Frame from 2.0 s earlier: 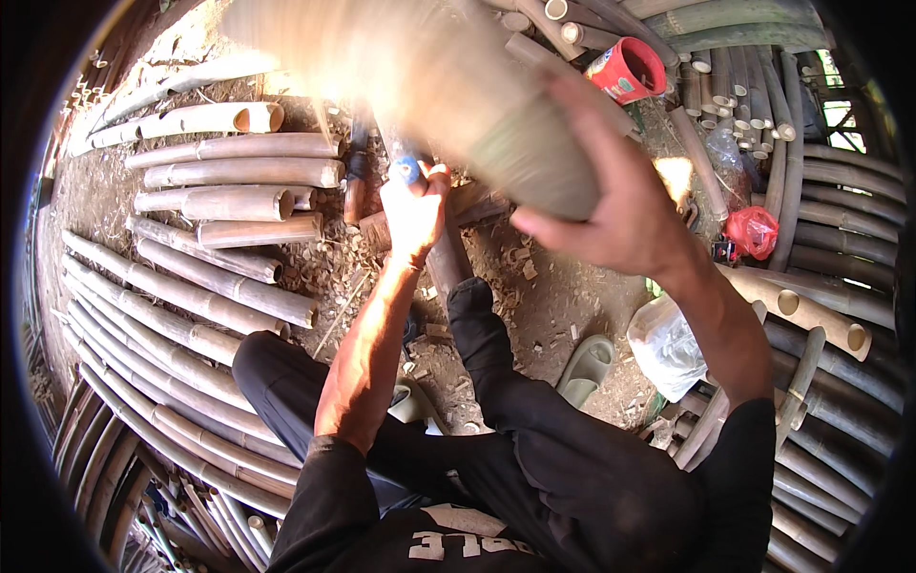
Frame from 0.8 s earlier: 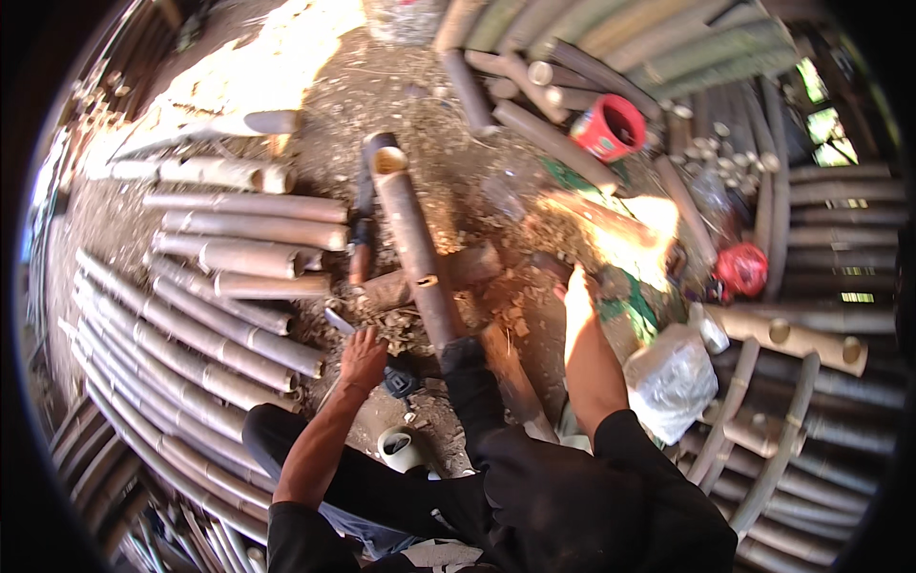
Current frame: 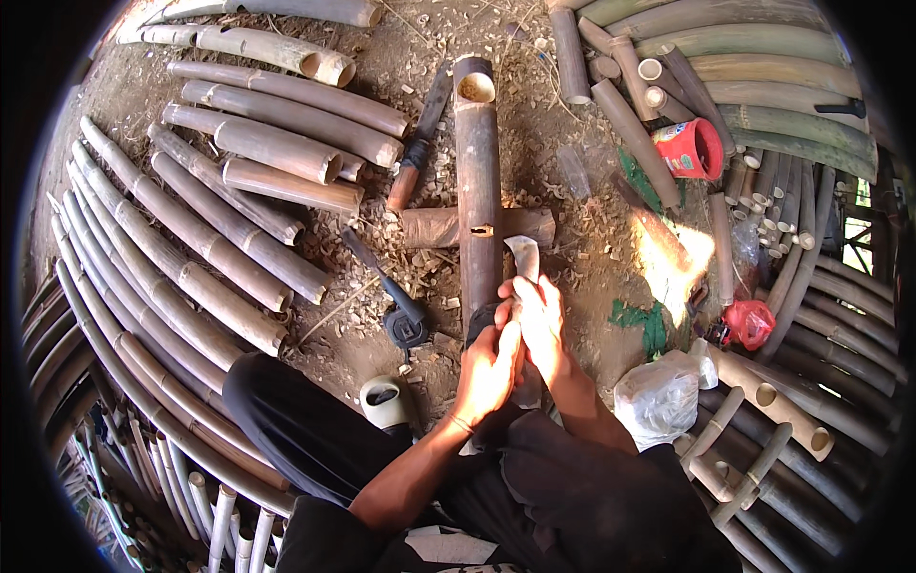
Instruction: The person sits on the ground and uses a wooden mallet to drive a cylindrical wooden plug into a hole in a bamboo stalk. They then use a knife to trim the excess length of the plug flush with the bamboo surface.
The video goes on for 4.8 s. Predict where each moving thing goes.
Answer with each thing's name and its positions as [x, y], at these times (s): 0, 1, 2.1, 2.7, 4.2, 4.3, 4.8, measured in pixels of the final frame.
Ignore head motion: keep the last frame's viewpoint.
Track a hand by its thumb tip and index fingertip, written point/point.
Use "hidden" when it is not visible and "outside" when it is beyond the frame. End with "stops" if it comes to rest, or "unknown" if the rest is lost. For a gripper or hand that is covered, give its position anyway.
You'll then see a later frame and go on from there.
left hand: [514, 326]/[510, 344] [505, 326]/[507, 344] [498, 320]/[508, 341] [513, 329]/[523, 330] [515, 329]/[520, 318] [513, 328]/[522, 324] [508, 317]/[527, 328]
right hand: [522, 280]/[510, 292] [507, 277]/[504, 290] [501, 277]/[498, 281] [513, 279]/[514, 290] [512, 283]/[508, 289] [511, 283]/[508, 288] [506, 274]/[502, 281]

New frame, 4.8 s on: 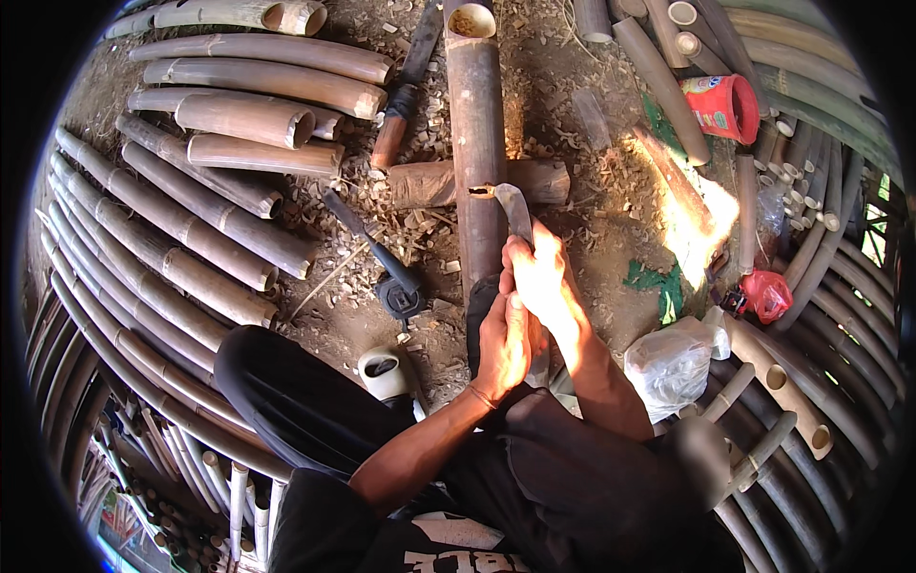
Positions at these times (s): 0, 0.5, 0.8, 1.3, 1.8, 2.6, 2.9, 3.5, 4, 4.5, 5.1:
short curved knife: [521, 231] [493, 246] [491, 240] [485, 236] [480, 232] [511, 202] [502, 195] [528, 193] [550, 200] [630, 181] [627, 219]
long dark bamboo pole with holes: [479, 183] [479, 183] [479, 183] [479, 183] [479, 183] [483, 184] [483, 183] [478, 182] [479, 182] [492, 184] [486, 227]
left hand: [515, 294]/[536, 302] [510, 313]/[516, 287] [490, 302]/[514, 289] [485, 293]/[511, 278] [473, 288]/[507, 305] [515, 267]/[470, 258] [516, 268]/[470, 257] [514, 267]/[463, 248] [514, 270]/[465, 254] [505, 240]/[466, 233] [508, 239]/[466, 227]
right hand: [513, 242]/[509, 249] [494, 261]/[507, 271] [490, 246]/[489, 235] [486, 242]/[487, 220] [482, 234]/[490, 207] [516, 208]/[527, 205] [505, 201]/[523, 196] [539, 200]/[549, 189] [504, 208]/[511, 200] [614, 208]/[639, 174] [470, 423]/[482, 408]

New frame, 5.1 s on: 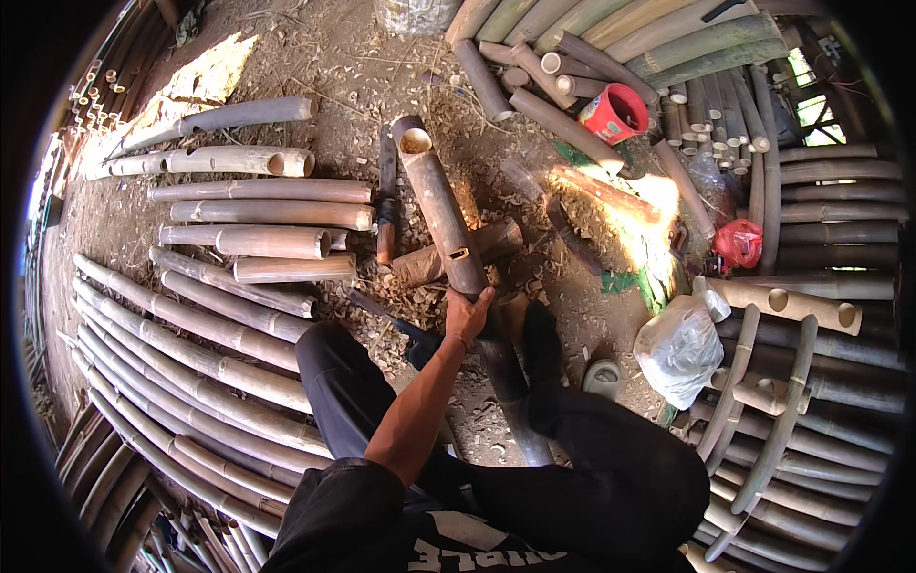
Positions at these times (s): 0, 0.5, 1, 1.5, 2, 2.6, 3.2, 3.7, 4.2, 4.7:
long wooden-handled machete: [386, 201] [386, 201] [386, 201] [388, 197] [392, 197] [456, 229] [502, 224] [527, 222] [478, 213] [484, 219]
long dark bamboo pole with holes: [464, 272] [444, 207] stops
left hand: [493, 289]/[462, 294] [414, 268]/[416, 246] [412, 278]/[418, 253] [407, 263]/[389, 256] [404, 257]/[392, 251] [459, 339]/[469, 321] [601, 491]/[661, 405] [478, 539]/[546, 503] [372, 284]/[340, 267] [328, 311]/[304, 296]
right hand: [520, 464]/[527, 449] [492, 474]/[500, 463] [570, 479]/[577, 469] [592, 487]/[600, 477] [567, 445]/[574, 436] [480, 292]/[465, 278] [657, 119]/[643, 119] [520, 238]/[533, 231] [501, 257]/[512, 235] [502, 256]/[514, 233]

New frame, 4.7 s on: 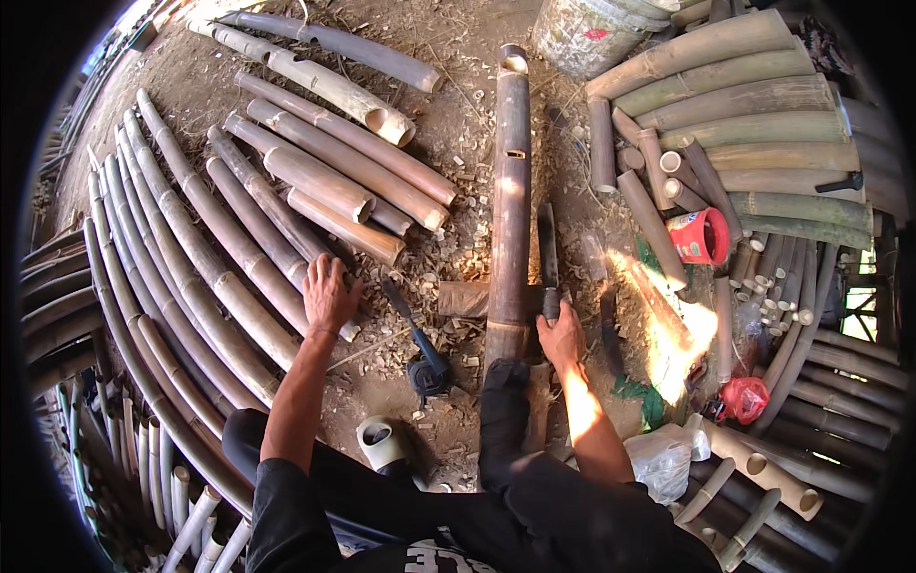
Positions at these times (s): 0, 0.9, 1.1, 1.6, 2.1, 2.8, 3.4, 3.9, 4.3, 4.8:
long wooden-handled machete: [550, 279] [546, 276] [541, 275] [557, 308] stops
tan bamboo tube with shaved end: [252, 135] [251, 133] [248, 141] [373, 270] [458, 226] [363, 252] [348, 263] [343, 258] [331, 246] [331, 258]
short thick bamboo tube: [321, 182] [321, 182] [304, 195] [265, 228] stops
left hand: [351, 284]/[336, 258] [397, 235]/[394, 223] [389, 237]/[381, 223] [460, 404]/[447, 376] [382, 277]/[362, 217] [309, 187]/[361, 183] [302, 174]/[350, 187] [314, 169]/[354, 177] [306, 174]/[340, 179] [318, 166]/[342, 172]
right hand: [541, 317]/[562, 301] [542, 319]/[563, 302] [538, 319]/[560, 302] [448, 329]/[431, 324] [620, 290]/[531, 297] [415, 276]/[362, 316] [399, 313]/[355, 304] [424, 336]/[348, 343] [423, 318]/[337, 333] [414, 341]/[349, 343]

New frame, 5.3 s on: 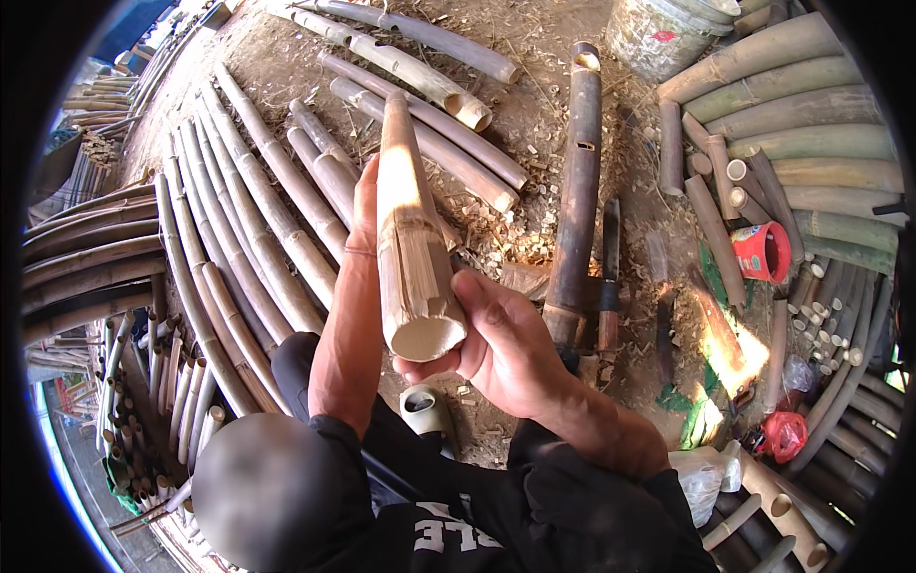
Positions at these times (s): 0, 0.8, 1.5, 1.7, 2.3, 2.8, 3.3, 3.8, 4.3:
long wooden-handled machete: [610, 278] [610, 278] [610, 278] [610, 278] [616, 264] [720, 272] [669, 262] [659, 302] [675, 328]
tan bamboo tube with shaved end: [408, 218] [393, 221] [410, 225] [431, 207] [439, 190] [560, 252] [576, 250] [563, 251] [450, 182]
left hand: [383, 157]/[404, 149] [372, 146]/[401, 150] [370, 154]/[422, 155] [408, 135]/[442, 157] [508, 215]/[472, 172] [520, 334]/[482, 231] [543, 335]/[512, 235] [539, 347]/[506, 243] [502, 201]/[471, 175]
right hand: [472, 277]/[412, 279] [472, 287]/[441, 259] [450, 303]/[415, 285] [486, 391]/[483, 328] [593, 326]/[621, 302] [679, 336]/[683, 321] [671, 329]/[668, 330] [685, 316]/[687, 314] [699, 354]/[702, 337]

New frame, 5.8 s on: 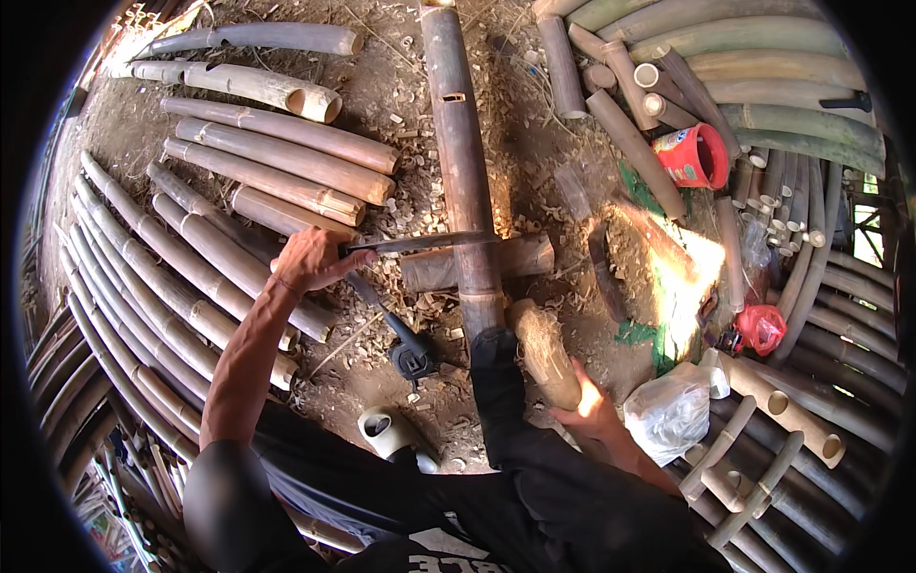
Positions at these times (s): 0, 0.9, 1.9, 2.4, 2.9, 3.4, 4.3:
wooden club mallet: [551, 365] [543, 244] [557, 177] [643, 202] [629, 226] [572, 232] [489, 463]
long wooden-handled machete: [394, 245] [395, 253] [406, 255] [409, 218] [413, 315] [412, 312] [408, 299]
left hand: [374, 255]/[341, 257] [382, 264]/[355, 259] [381, 276]/[346, 274] [383, 228]/[345, 219] [372, 328]/[363, 318] [367, 328]/[360, 316] [368, 304]/[362, 297]
right hand: [556, 412]/[580, 356] [565, 303]/[588, 242] [573, 232]/[605, 165] [612, 274]/[639, 219] [610, 302]/[635, 241] [580, 324]/[598, 246] [546, 400]/[515, 381]

